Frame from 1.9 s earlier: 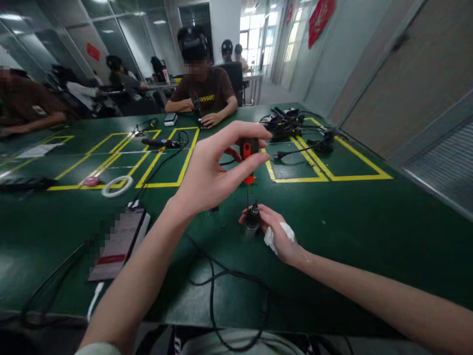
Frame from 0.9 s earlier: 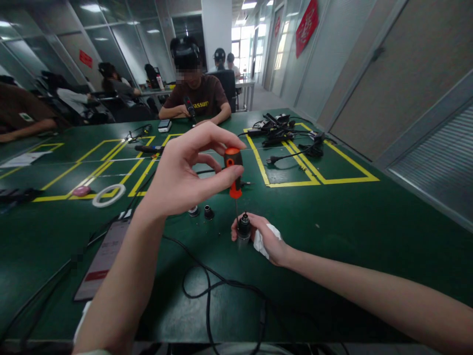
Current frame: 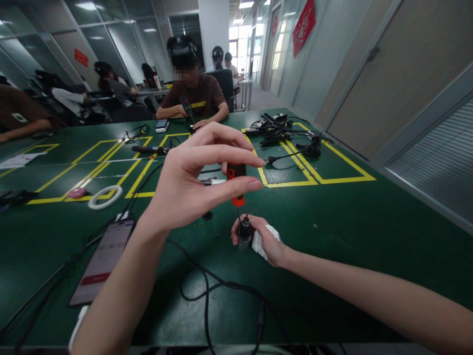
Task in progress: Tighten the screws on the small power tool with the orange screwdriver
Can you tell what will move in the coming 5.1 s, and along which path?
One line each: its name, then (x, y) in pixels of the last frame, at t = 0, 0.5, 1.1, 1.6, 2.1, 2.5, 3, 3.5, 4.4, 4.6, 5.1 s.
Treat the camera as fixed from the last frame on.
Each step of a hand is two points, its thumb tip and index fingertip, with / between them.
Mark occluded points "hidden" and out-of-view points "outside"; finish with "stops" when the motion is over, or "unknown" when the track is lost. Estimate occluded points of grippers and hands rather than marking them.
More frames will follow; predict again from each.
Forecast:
orange and black screwdriver: (238, 192) (234, 192) (235, 189) (230, 188) (234, 190) (239, 192) (241, 194) (238, 179) (242, 180) (235, 189) (237, 192)
left hand: (264, 184)/(263, 172) (251, 175)/(267, 164) (246, 169)/(274, 145) (257, 167)/(243, 175) (262, 170)/(264, 163) (263, 173)/(274, 149) (264, 169)/(278, 153) (260, 171)/(271, 151) (260, 173)/(277, 164) (275, 178)/(253, 188) (284, 182)/(259, 189)

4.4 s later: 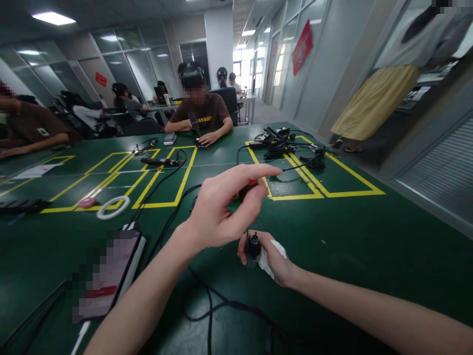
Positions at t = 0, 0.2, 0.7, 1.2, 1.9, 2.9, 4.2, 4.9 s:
orange and black screwdriver: (247, 196) (240, 205) (242, 207) (239, 210) (245, 211) (237, 202) (239, 202) (237, 194)
left hand: (264, 190)/(280, 181) (279, 195)/(257, 204) (287, 199)/(264, 205) (281, 196)/(254, 213) (259, 192)/(264, 197) (237, 156)/(239, 192) (250, 161)/(253, 194) (232, 134)/(248, 192)

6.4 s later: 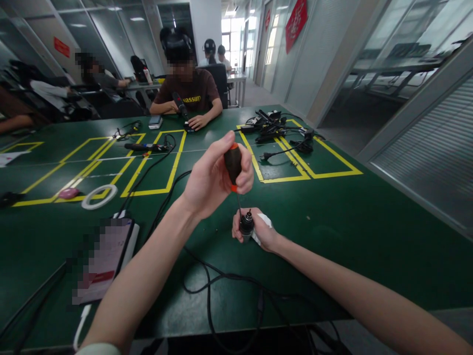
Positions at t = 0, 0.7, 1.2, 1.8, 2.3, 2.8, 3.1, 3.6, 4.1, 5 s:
left hand: (233, 119)/(243, 171) (218, 114)/(237, 163) (222, 115)/(235, 167) (219, 117)/(244, 165) (227, 116)/(243, 166) (223, 118)/(238, 169) (226, 117)/(242, 166) (225, 116)/(236, 166) (228, 120)/(238, 168) (229, 116)/(236, 166)

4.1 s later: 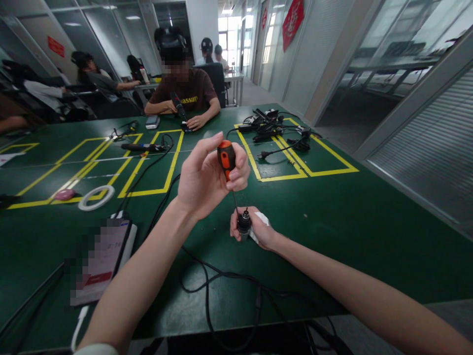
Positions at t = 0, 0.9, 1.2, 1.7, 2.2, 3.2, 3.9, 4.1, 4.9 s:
left hand: (222, 119)/(233, 167) (223, 115)/(231, 165) (225, 115)/(236, 164) (221, 116)/(232, 166) (223, 114)/(239, 161) (221, 115)/(236, 166) (224, 115)/(237, 163) (226, 118)/(238, 168) (224, 116)/(243, 160)

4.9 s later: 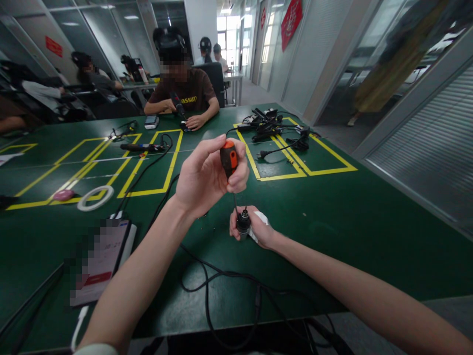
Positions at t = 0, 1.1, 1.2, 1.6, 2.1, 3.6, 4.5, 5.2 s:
left hand: (223, 115)/(242, 159) (220, 114)/(233, 164) (222, 113)/(236, 165) (223, 115)/(238, 160) (223, 115)/(235, 165) (230, 120)/(240, 165) (231, 120)/(242, 163) (224, 117)/(239, 162)

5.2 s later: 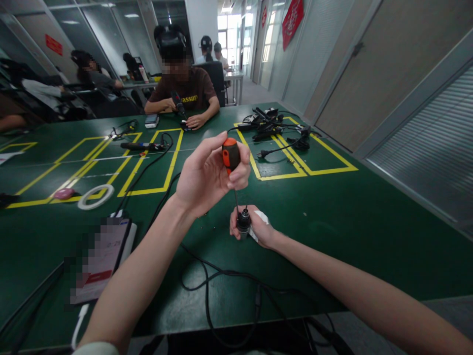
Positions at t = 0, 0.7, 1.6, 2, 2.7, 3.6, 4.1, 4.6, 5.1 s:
left hand: (224, 116)/(240, 160) (225, 116)/(245, 154) (221, 117)/(245, 159) (233, 124)/(242, 161) (223, 115)/(244, 157) (216, 116)/(239, 156) (226, 115)/(241, 160) (223, 116)/(239, 164) (230, 120)/(242, 160)

